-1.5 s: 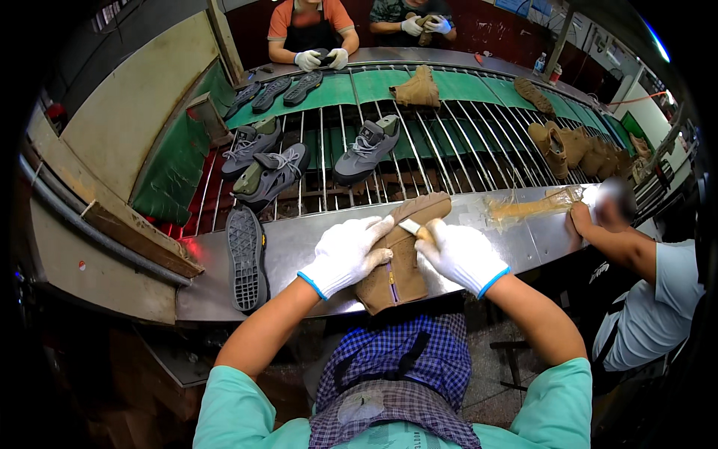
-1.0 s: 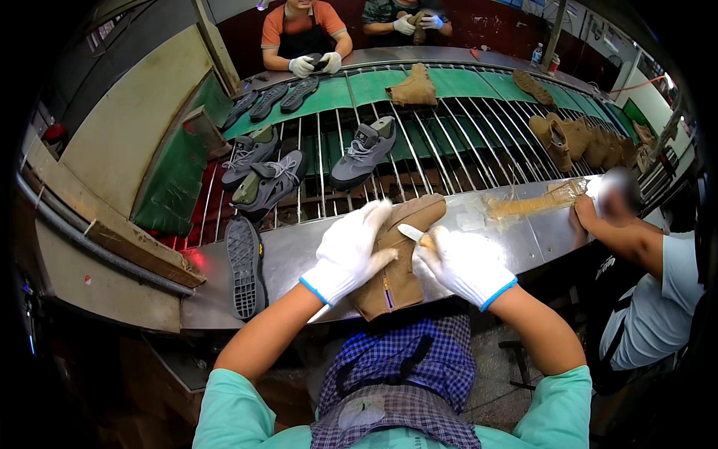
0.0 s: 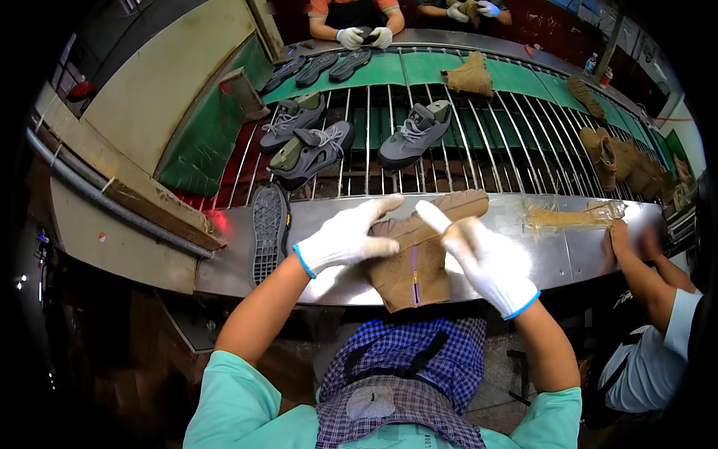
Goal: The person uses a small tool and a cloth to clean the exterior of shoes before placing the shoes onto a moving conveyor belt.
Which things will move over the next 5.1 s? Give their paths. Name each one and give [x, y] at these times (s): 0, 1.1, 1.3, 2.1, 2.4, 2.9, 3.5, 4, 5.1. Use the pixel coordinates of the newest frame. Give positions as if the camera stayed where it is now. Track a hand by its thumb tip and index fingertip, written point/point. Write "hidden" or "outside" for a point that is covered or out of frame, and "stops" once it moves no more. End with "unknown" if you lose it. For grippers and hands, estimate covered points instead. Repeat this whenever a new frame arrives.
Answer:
tan suede boot: [417, 253] [448, 223] [418, 240] [436, 264] [433, 258] [430, 253] [427, 253] [423, 257] [432, 233]
small knife with wooden handle: [445, 228] [489, 232] [465, 220] [461, 256] [450, 232] [448, 239] [447, 236] [440, 238] [421, 241]
left hand: [395, 247]/[397, 199] [440, 199]/[467, 144] [363, 256]/[369, 202] [421, 258]/[419, 213] [421, 243]/[417, 213] [413, 230]/[413, 205] [408, 224]/[411, 206] [404, 218]/[409, 213] [405, 251]/[402, 209]
right hand: [444, 247]/[461, 244] [483, 237]/[495, 230] [471, 232]/[479, 221] [462, 272]/[466, 248] [455, 247]/[452, 235] [452, 252]/[446, 234] [459, 261]/[451, 234] [455, 254]/[443, 231] [432, 276]/[429, 241]

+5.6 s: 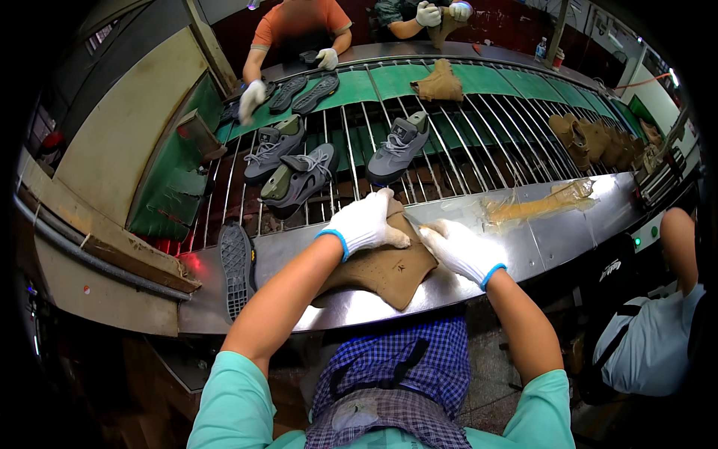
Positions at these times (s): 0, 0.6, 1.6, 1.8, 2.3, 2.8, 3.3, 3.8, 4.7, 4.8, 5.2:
tan suede boot: [387, 265] [379, 277] [365, 294] [356, 295] [354, 296] [353, 296] [349, 299] [332, 296] [319, 299] [319, 299] [325, 297]
small knife with wooden handle: [420, 229] [414, 245] [452, 275] [452, 294] [416, 308] [383, 295] [362, 320] [414, 303] [432, 240] [433, 241] [440, 246]
left hand: [402, 243]/[385, 193] [400, 250]/[393, 201] [397, 275]/[404, 258] [357, 242]/[359, 227] [351, 291]/[347, 257] [372, 293]/[364, 252] [360, 294]/[359, 259] [373, 308]/[375, 262] [277, 307]/[262, 286] [288, 320]/[274, 301] [305, 327]/[300, 308]
right hand: [421, 232]/[429, 238] [411, 256]/[422, 250] [448, 280]/[447, 283] [447, 302]/[454, 292] [413, 304]/[412, 310] [382, 295]/[384, 310] [361, 324]/[367, 331] [412, 314]/[412, 317] [435, 254]/[441, 236] [402, 249]/[406, 223] [320, 285]/[329, 250]

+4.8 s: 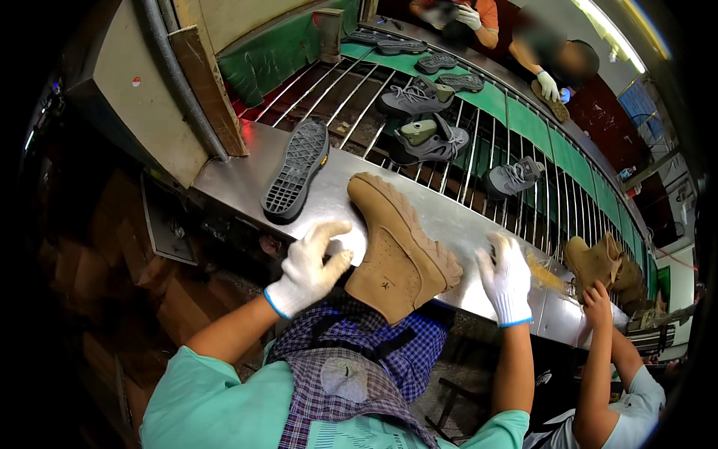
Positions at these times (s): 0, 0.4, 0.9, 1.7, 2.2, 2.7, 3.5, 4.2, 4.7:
tan suede boot: [396, 251] [396, 251] [549, 217] [564, 211] stops
gray lace-up sneaker on a last: [513, 178] [513, 178] [513, 178] [494, 171] [368, 268] [369, 322] [367, 329] [360, 325] [363, 320]
left hand: [353, 252]/[349, 225] [362, 268]/[363, 247] [349, 228]/[349, 210] [376, 242]/[373, 208] [361, 238]/[365, 226] [379, 289]/[378, 281] [380, 297]/[372, 289] [368, 293]/[363, 292] [373, 293]/[362, 283]
right hand: [480, 254]/[494, 237] [405, 239]/[416, 212] [577, 214]/[564, 212] [520, 157]/[525, 169] [419, 290]/[423, 296] [411, 296]/[434, 270] [395, 279]/[402, 259] [383, 292]/[392, 258] [391, 262]/[389, 252]

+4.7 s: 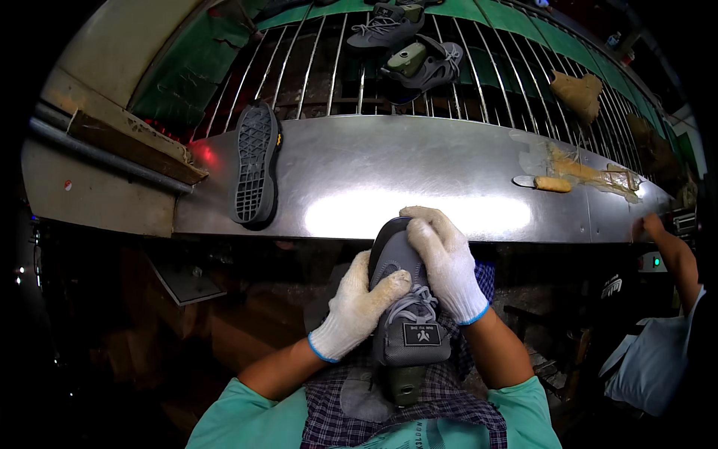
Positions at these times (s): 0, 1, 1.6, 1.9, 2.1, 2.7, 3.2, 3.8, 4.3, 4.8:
gray lace-up sneaker on a last: [408, 301] [402, 301] [423, 288] [438, 277] [431, 267] [482, 330] [471, 341] [466, 336] [467, 338] [485, 321]
gray rubber shoe sole: [256, 163] [256, 163] [256, 163] [272, 170] [274, 158] [460, 284] [467, 289] [441, 295] [442, 293] [468, 273]
left hand: [406, 274]/[391, 259] [396, 271]/[383, 257] [369, 243]/[363, 219] [267, 111]/[247, 116] [276, 92]/[283, 104] [472, 275]/[483, 237] [472, 335]/[496, 265] [466, 336]/[488, 272] [472, 332]/[489, 277] [487, 312]/[501, 243]
right hand: [413, 228]/[407, 213] [407, 223]/[397, 212] [446, 283]/[419, 282] [473, 274]/[436, 267] [462, 259]/[425, 257] [507, 301]/[469, 295] [503, 324]/[458, 309] [492, 313]/[452, 304] [495, 315]/[454, 303] [511, 304]/[476, 286]

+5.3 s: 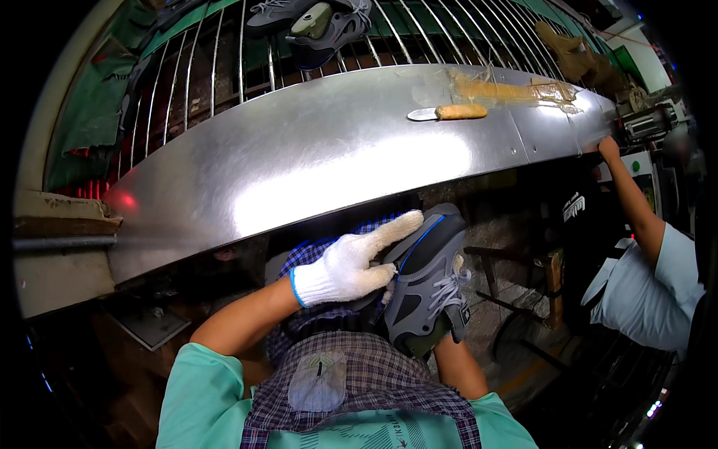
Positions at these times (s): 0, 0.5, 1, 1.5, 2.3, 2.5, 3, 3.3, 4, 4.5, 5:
gray lace-up sneaker on a last: [429, 286] [429, 292] [397, 263] [301, 297] [293, 290] [299, 297] [297, 303] [298, 301] [292, 311] [320, 337] [361, 312]
gray rubber shoe sole: [402, 245] [412, 246] [386, 256] [356, 268] [344, 255] [352, 263] [343, 268] [337, 252] [338, 283] [329, 278] [320, 274]
left hand: [386, 270]/[405, 214] [395, 276]/[411, 214] [409, 233]/[379, 141] [298, 269]/[298, 204] [296, 251]/[296, 195] [309, 223]/[311, 201] [309, 196]/[307, 202] [306, 197]/[306, 206] [273, 201]/[278, 199] [243, 190]/[300, 172] [328, 296]/[311, 244]

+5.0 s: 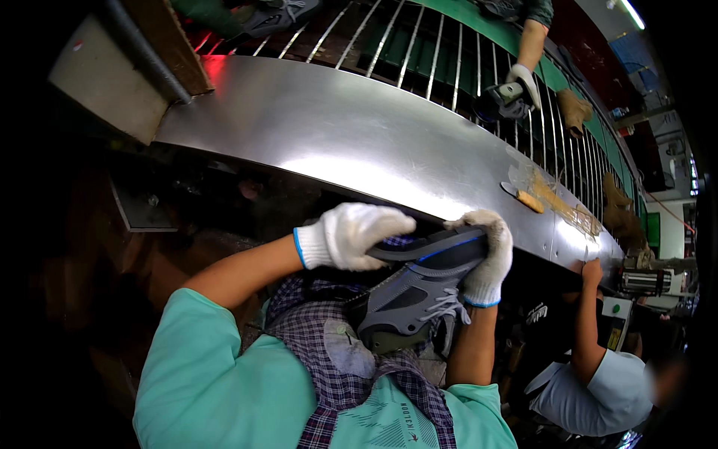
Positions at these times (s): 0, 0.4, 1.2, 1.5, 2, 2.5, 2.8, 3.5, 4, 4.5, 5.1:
gray lace-up sneaker on a last: [417, 294] [417, 306] [430, 302] [435, 198] [503, 161] [477, 140] [495, 123] [539, 150] [455, 109] [432, 105] [501, 154]
gray rubber shoe sole: [417, 248] [419, 268] [421, 269] [448, 155] [551, 169] [527, 135] [535, 123] [557, 146] [491, 125] [470, 123] [541, 152]
left hand: [388, 271]/[409, 225] [383, 301]/[413, 249] [351, 298]/[365, 244] [404, 213]/[400, 157] [483, 212]/[461, 124] [468, 198]/[424, 102] [492, 176]/[434, 94] [522, 163]/[484, 140] [497, 121]/[428, 64] [452, 97]/[408, 46] [497, 210]/[511, 112]
right hand: [505, 223]/[472, 224] [507, 236]/[473, 239] [540, 253]/[509, 248] [560, 216]/[534, 226] [551, 193]/[549, 131] [563, 147]/[529, 93] [566, 120]/[527, 79] [558, 125]/[531, 109] [495, 35]/[483, 21] [474, 53]/[477, 27] [547, 173]/[531, 138]

